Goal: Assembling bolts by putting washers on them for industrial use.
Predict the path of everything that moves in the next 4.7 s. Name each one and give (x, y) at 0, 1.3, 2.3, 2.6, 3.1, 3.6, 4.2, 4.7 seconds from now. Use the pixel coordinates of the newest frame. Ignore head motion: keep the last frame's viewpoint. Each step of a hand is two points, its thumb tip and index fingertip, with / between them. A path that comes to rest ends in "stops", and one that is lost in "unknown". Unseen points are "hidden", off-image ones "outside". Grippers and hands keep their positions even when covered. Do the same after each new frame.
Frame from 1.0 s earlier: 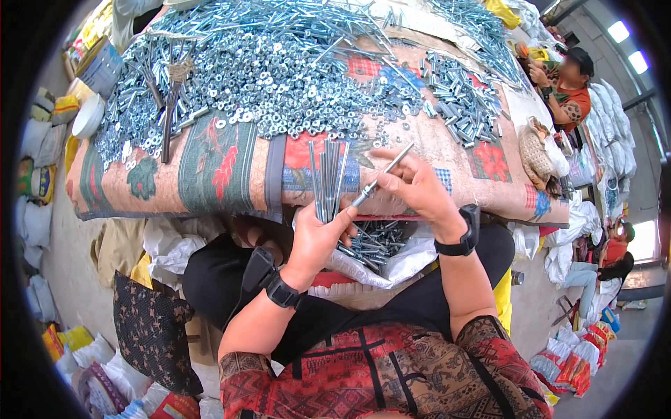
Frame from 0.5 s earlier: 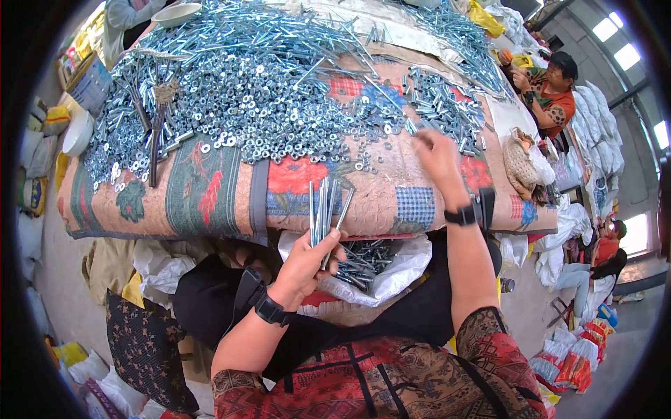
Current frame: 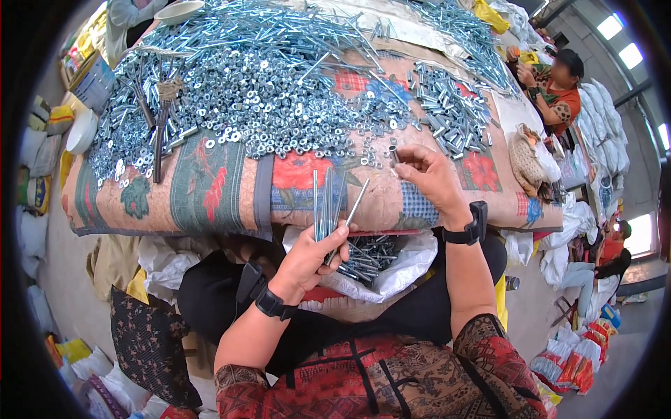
bunch of long steel bolts: (326, 207) (316, 206) (310, 205) (296, 197) (313, 209) (314, 192) (326, 201) (320, 201)
long steel bolt: (351, 213) (344, 213) (343, 213) (333, 196) (347, 220) (362, 209) (385, 194) (380, 198)
short metal sleeve: (394, 156) hidden hidden hidden (327, 248) (342, 229) (362, 215) (356, 217)
small steel washer: hidden (394, 146) (358, 163) (343, 170) hidden hidden (373, 204) (363, 212)
left hand: (345, 227)/(351, 230) (334, 220)/(336, 228) (337, 220)/(337, 226) (325, 212)/(327, 217) (334, 223)/(338, 230) (337, 206)/(343, 215) (354, 228)/(353, 231) (343, 223)/(345, 227)
right hand: (399, 167)/(395, 154) (395, 149)/(396, 143) (370, 183)/(363, 169) (355, 154)/(356, 142) (376, 187)/(370, 177) (365, 197)/(362, 205) (392, 176)/(384, 187) (374, 194)/(368, 199)

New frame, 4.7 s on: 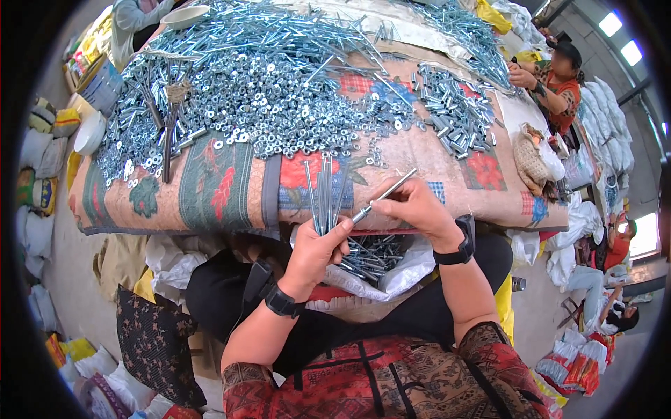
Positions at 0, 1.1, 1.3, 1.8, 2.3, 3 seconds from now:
bunch of long steel bolts: (325, 199) (331, 203) (337, 206) (327, 200) (339, 206) (308, 199)
long steel bolt: (384, 196) (381, 193) (378, 217) hidden hidden hidden
long steel bolt: hidden (354, 201) (358, 205) (345, 201) (363, 207) (338, 197)
left hand: (348, 221)/(350, 225) (355, 226)/(352, 229) (354, 225)/(348, 233) (344, 215)/(352, 220) (353, 223)/(362, 224) (331, 210)/(339, 219)
right hand: (378, 192)/(372, 196) (366, 208)/(362, 206) (379, 222)/(374, 210) (420, 116)/(418, 109) (374, 192)/(371, 187) (401, 149)/(392, 141)

